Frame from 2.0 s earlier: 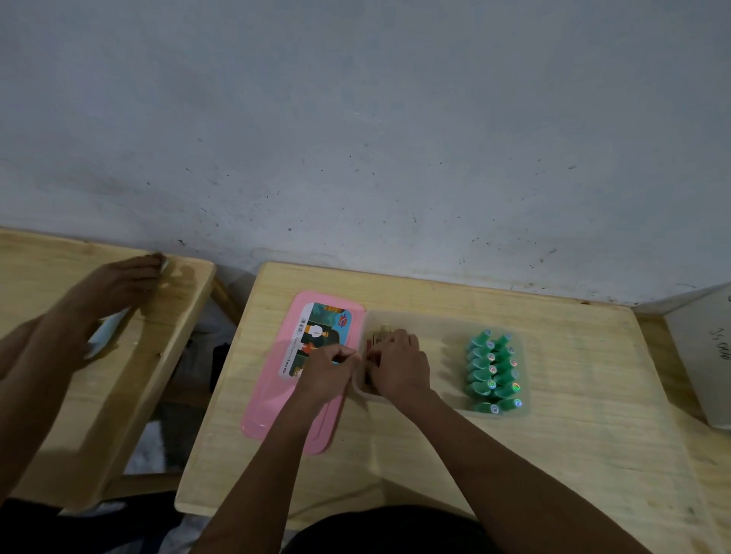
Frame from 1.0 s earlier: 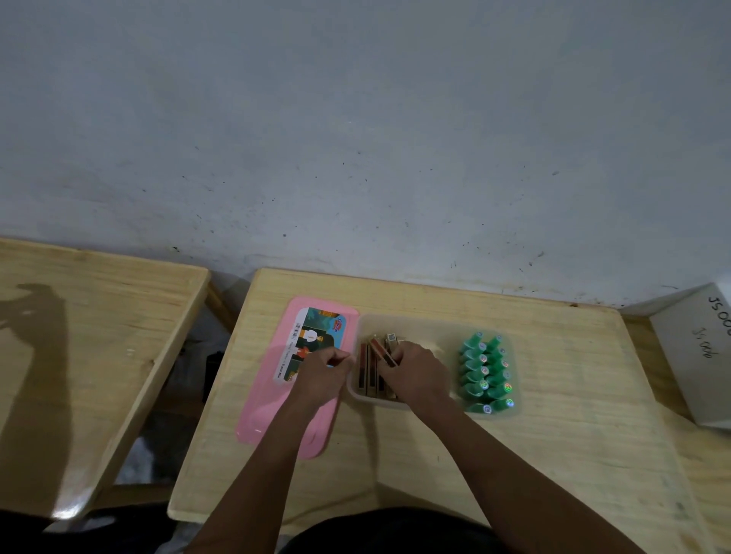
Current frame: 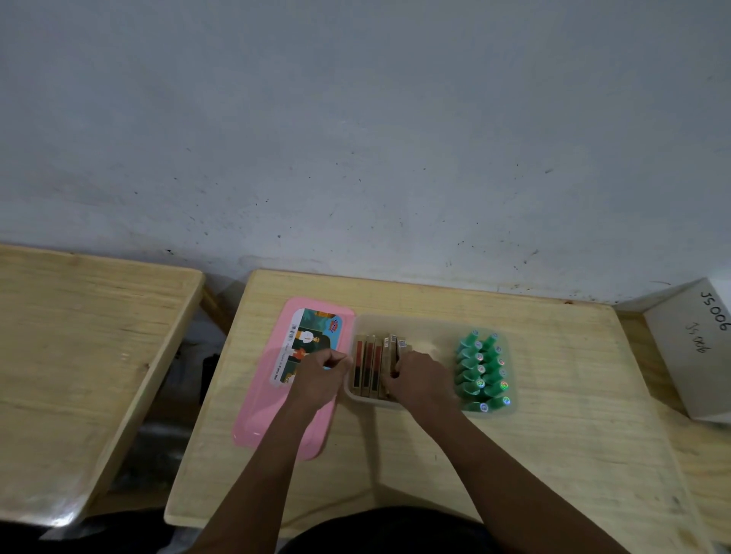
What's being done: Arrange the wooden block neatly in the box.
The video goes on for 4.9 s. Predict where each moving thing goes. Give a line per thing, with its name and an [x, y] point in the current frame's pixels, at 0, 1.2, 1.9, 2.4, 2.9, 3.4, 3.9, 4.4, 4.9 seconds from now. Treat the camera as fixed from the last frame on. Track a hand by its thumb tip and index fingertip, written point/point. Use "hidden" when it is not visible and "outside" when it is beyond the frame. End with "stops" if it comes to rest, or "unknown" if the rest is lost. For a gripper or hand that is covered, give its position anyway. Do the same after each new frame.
wooden block with red and black stripe: [401, 354] [401, 354] [410, 363] [412, 367] [413, 372] [398, 375] stops
right hand: [382, 371]/[400, 372] [399, 360]/[387, 370] [403, 370]/[422, 357] [414, 363]/[412, 358] [418, 362]/[413, 362] [389, 369]/[385, 385] [390, 350]/[384, 351] [390, 346]/[387, 345] [392, 345]/[396, 342]

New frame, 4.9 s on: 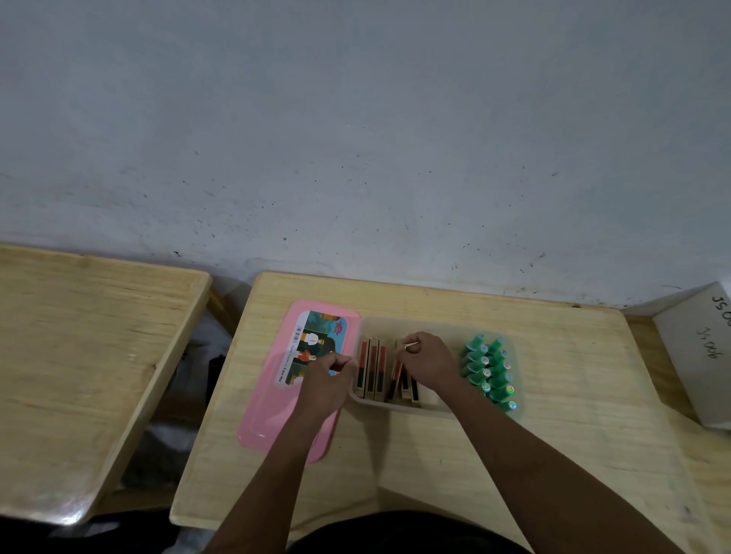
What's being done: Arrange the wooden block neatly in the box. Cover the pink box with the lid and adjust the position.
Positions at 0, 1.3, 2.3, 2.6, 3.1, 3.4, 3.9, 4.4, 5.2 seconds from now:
pink lid with picture label: [298, 379] [298, 379] [298, 379] [298, 379] [298, 379] [298, 379] [298, 379] [304, 381] [312, 344]
left hand: [353, 360]/[356, 367] [354, 361]/[357, 367] [353, 362]/[357, 369] [354, 361]/[358, 367] [353, 361]/[358, 368] [353, 362]/[358, 369] [352, 362]/[354, 373] [296, 386]/[268, 392] [285, 320]/[276, 335]
right hand: [396, 349]/[401, 345] [407, 378]/[415, 384] [408, 358]/[402, 359] [397, 369]/[401, 349] [390, 370]/[399, 354] [396, 381]/[402, 363] [395, 380]/[393, 370] [399, 380]/[402, 375] [389, 361]/[387, 372]

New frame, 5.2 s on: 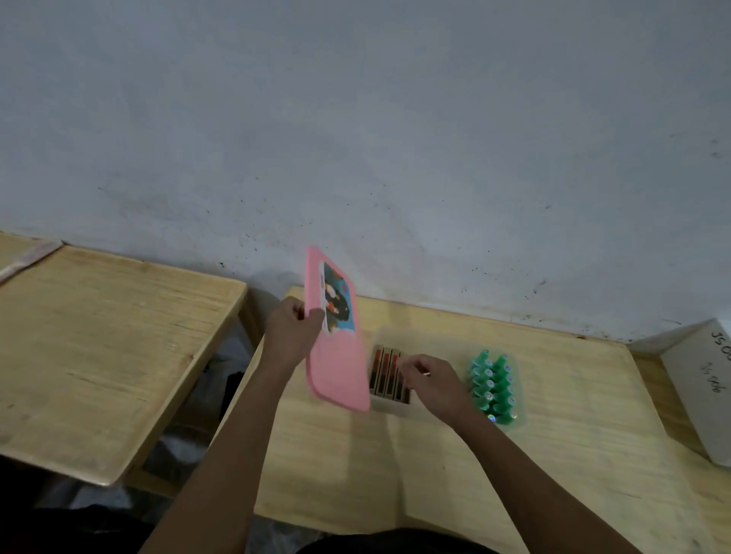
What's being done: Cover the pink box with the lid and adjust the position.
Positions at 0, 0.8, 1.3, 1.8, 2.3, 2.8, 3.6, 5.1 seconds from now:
pink lid with picture label: [336, 331] [458, 364] [448, 375] [442, 374] [439, 374] [438, 374] [442, 374] [463, 322]
clear plastic box: [441, 377] [441, 377] [441, 377] hidden hidden hidden hidden [462, 350]
left hand: [315, 311]/[307, 322] [382, 314]/[388, 319] [379, 354]/[378, 349] [382, 355]/[372, 336] [407, 357]/[396, 326] [411, 356]/[401, 327] [410, 358]/[399, 342] [409, 303]/[408, 324]
right hand: [400, 356]/[398, 368] [515, 348]/[533, 344] [502, 339]/[510, 334] [501, 342]/[504, 337] [479, 345]/[483, 334] [478, 347]/[485, 338] [472, 371]/[493, 354] [525, 323]/[517, 319]

